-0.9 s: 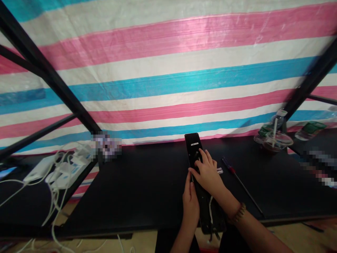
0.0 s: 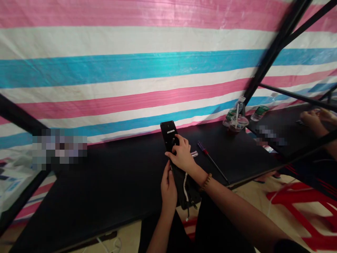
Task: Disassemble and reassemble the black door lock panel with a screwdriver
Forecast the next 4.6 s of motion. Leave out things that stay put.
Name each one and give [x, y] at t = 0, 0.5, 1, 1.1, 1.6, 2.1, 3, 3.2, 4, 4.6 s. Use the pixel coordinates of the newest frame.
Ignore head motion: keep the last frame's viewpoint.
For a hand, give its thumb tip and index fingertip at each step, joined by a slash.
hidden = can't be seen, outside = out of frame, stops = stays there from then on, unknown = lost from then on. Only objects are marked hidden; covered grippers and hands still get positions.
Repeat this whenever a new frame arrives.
left hand: [170, 170]/[169, 161] [177, 181]/[178, 182] [177, 181]/[178, 183] [177, 182]/[177, 183] [177, 181]/[178, 183] [177, 180]/[176, 181] [163, 180]/[165, 180] [154, 180]/[155, 180] [140, 183]/[138, 180] [172, 143]/[173, 139]
right hand: [166, 154]/[171, 156] [166, 154]/[172, 156] [167, 153]/[172, 157] [167, 153]/[172, 157] [167, 154]/[172, 157] [167, 154]/[172, 157] [166, 154]/[172, 157] [166, 155]/[172, 157] [200, 150]/[198, 150] [213, 162]/[212, 163]

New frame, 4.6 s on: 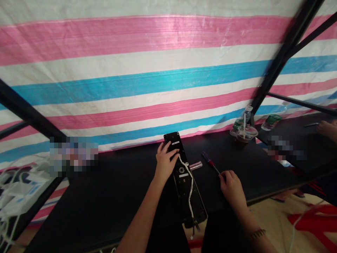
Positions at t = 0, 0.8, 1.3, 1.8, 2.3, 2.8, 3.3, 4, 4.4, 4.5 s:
screwdriver with red and clear handle: [219, 173] [219, 165] [239, 166] [260, 167] [229, 157] [223, 163] [206, 165] [205, 165] [208, 169] [208, 169]
black metal back plate: [184, 179] [189, 165] [216, 169] [237, 172] [230, 165] stops
thick white cable: [192, 187] [181, 164] [189, 175] [199, 189] stops
small brass-colored metal bracket: hidden hidden [180, 178] [184, 175] [183, 174] [183, 175] [168, 189] [169, 194] stops
left hand: [178, 153]/[179, 149] [179, 146]/[182, 141] [161, 166]/[165, 146] [180, 181]/[181, 171] [179, 182]/[179, 174] [181, 173]/[181, 168] [165, 184]/[164, 180] [168, 149]/[169, 148] [171, 148]/[173, 149] [171, 149]/[173, 149]
right hand: [221, 175]/[221, 177] [218, 178]/[213, 178] unknown

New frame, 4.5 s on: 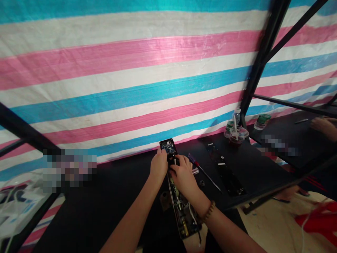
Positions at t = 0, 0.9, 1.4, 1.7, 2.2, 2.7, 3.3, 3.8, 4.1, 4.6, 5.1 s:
thick white cable: [190, 207] [185, 194] [199, 192] [208, 186] [219, 178] [227, 172] stops
left hand: [164, 156]/[167, 156] [181, 201]/[175, 186] [182, 197]/[173, 183] [181, 197]/[172, 183] [181, 196]/[173, 182] [171, 185]/[168, 174] [172, 178]/[166, 168] [165, 180]/[161, 169] [166, 179]/[166, 171] [168, 173]/[166, 166] [165, 157]/[163, 159]
right hand: [174, 172]/[169, 171] [174, 160]/[172, 156] [175, 157]/[174, 155] [176, 154]/[173, 155] [196, 143]/[196, 143] [176, 162]/[176, 156] [166, 165]/[167, 165] [164, 164]/[163, 165] [164, 168]/[163, 166] [175, 161]/[176, 151] [175, 148]/[168, 153]

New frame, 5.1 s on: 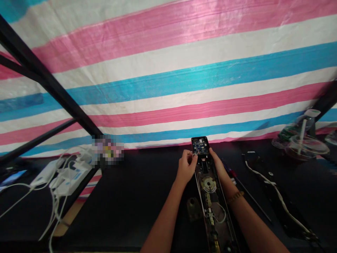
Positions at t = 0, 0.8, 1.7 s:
black door lock panel body: [212, 195] [209, 189] [210, 192]
left hand: [195, 156]/[192, 157] [189, 153]/[190, 157] [189, 153]/[191, 158]

